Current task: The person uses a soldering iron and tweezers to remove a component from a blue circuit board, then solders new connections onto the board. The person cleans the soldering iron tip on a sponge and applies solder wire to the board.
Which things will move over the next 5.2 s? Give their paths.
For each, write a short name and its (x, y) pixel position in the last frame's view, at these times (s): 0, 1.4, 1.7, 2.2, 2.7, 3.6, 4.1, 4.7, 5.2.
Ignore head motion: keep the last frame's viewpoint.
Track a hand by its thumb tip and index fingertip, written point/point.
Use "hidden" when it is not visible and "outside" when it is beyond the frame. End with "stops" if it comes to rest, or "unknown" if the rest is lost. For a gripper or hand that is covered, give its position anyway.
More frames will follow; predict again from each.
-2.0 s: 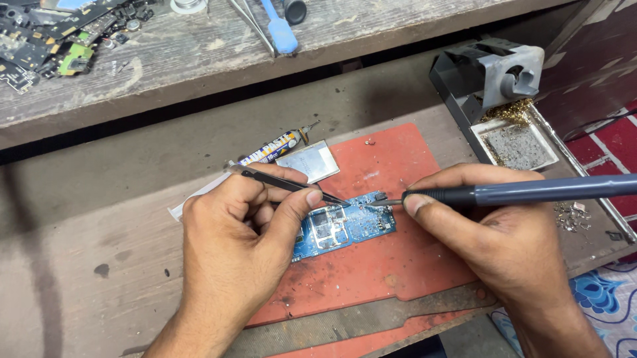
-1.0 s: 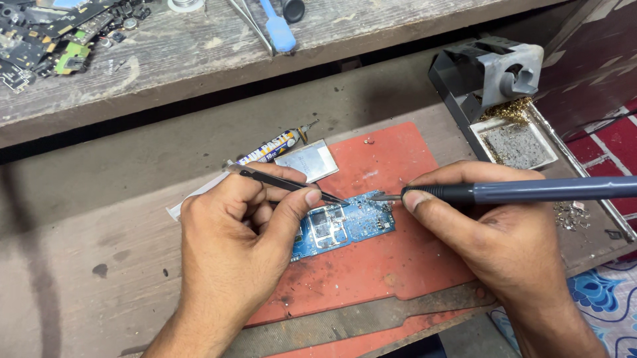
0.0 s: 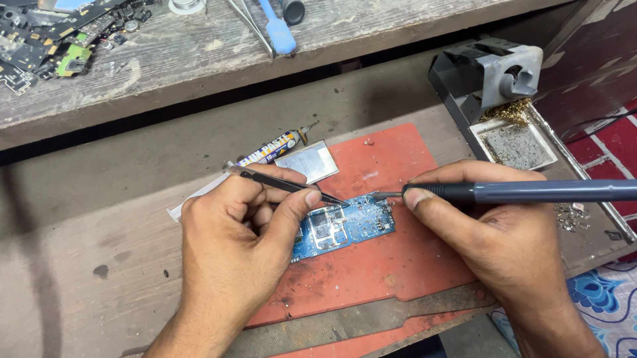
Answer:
blue-handled soldering iron: (504, 192) (513, 194) (512, 194) (511, 189) (509, 186) (507, 182) (510, 177) (508, 181) (538, 159)
dark metal tweezers: (286, 184) (288, 183) (289, 182) (286, 178) (285, 177) (290, 176) stops
left hand: (306, 195)/(303, 190) (310, 194)/(304, 189) (311, 192)/(303, 184) (307, 187)/(298, 175) (306, 186)/(297, 178) (315, 185)/(307, 178) (314, 184)/(307, 179) (316, 185)/(310, 180) (316, 179)/(310, 171)
right hand: (416, 196)/(416, 189) (422, 191)/(420, 176) (424, 187)/(419, 180) (421, 191)/(417, 172) (420, 188)/(416, 170) (424, 180)/(416, 163) (427, 174)/(422, 158) (421, 185)/(420, 165) (461, 161)/(458, 173)

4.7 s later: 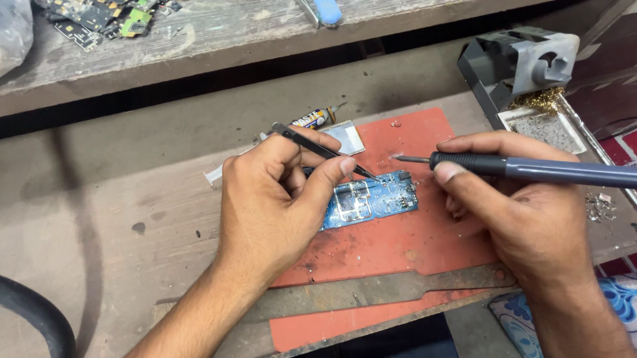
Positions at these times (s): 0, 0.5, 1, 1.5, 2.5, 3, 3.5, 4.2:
blue-handled soldering iron: (532, 169) (565, 147) outside (615, 131) (603, 140) (621, 132) (612, 147) (613, 141)
dark metal tweezers: (321, 150) (319, 148) (524, 28) (519, 60) (511, 59) (514, 59) (518, 57) (519, 55)
left hand: (341, 163)/(335, 158) (343, 155)/(337, 147) (488, 66)/(490, 62) (483, 66)/(510, 55) (490, 75)/(504, 56) (494, 73)/(504, 54) (491, 73)/(500, 58) (498, 74)/(505, 56)
right hand: (443, 170)/(443, 151) (485, 148)/(481, 160) (599, 126)/(598, 108) (533, 105)/(549, 88) (536, 112)/(551, 93) (542, 107)/(552, 93) (533, 122)/(536, 99) (542, 109)/(554, 93)

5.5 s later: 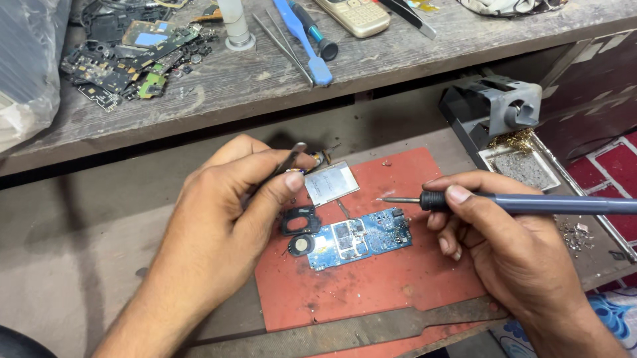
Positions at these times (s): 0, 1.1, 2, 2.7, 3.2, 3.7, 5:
blue-handled soldering iron: (518, 204) (532, 212) (532, 215) (536, 210) (522, 233) (543, 219) (534, 222)
dark metal tweezers: (273, 174) (377, 172) stops
left hand: (296, 176)/(311, 158) (309, 172)/(326, 162) (366, 158)/(373, 159) (391, 179)/(386, 174) (417, 210)/(421, 165) (403, 210)/(413, 154) (353, 244)/(343, 220)
right hand: (459, 192)/(434, 191) (482, 198)/(453, 188) (480, 199)/(452, 189) (497, 175)/(466, 158) (429, 211)/(440, 177) (460, 201)/(468, 170) (444, 204)/(459, 172)

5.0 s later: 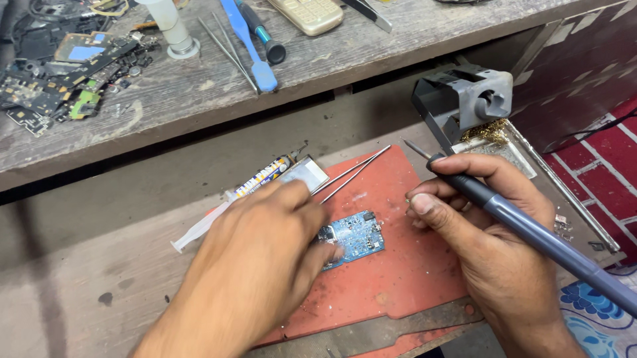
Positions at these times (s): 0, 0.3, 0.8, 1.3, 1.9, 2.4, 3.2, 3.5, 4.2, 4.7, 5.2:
blue circuit board: (343, 240) (333, 243) (337, 217) (347, 233) (330, 228) (332, 229) hidden hidden hidden (379, 232) (379, 232)
small piece of solder wire: (408, 200) (409, 199) (412, 197) (412, 197) (411, 199) (408, 200) (402, 210) (396, 211) (402, 211) (394, 209) (400, 214)
left hand: (331, 250)/(320, 225) (316, 274)/(300, 230) (313, 234)/(306, 231) (334, 268)/(327, 245) (307, 261)/(308, 230) (318, 258)/(319, 226) (397, 221)/(386, 219) (381, 226)/(376, 223) (392, 228)/(384, 223) (380, 223)/(378, 213) (391, 224)/(386, 222)

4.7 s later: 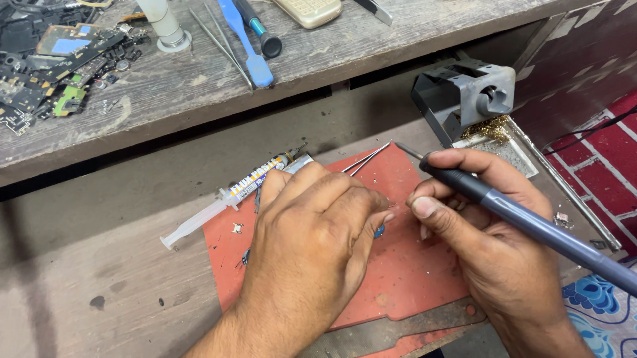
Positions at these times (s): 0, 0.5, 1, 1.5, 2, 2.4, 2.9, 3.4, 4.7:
blue-handled soldering iron: (510, 212) (505, 215) (503, 217) stops
left hand: (379, 222)/(378, 212) (391, 224)/(385, 221) (391, 221)/(382, 219) (387, 222)/(385, 220) (388, 224)/(383, 218) (385, 225)/(383, 221) (386, 223)/(384, 216) (384, 219)/(383, 222) (391, 229)/(388, 218)
right hand: (420, 203)/(432, 161) (417, 209)/(424, 168) (422, 204)/(429, 164) (415, 214)/(431, 169) (415, 217)/(426, 170) (415, 216)/(431, 167) (415, 216)/(429, 170) (415, 217)/(426, 170) (423, 201)/(420, 173)

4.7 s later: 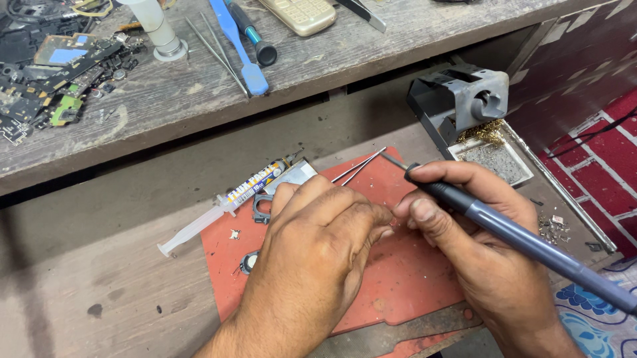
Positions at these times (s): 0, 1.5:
blue-handled soldering iron: (495, 223) (547, 202)
left hand: (387, 233)/(384, 222) (351, 213)/(359, 204)
right hand: (419, 205)/(416, 177) (512, 177)/(466, 166)

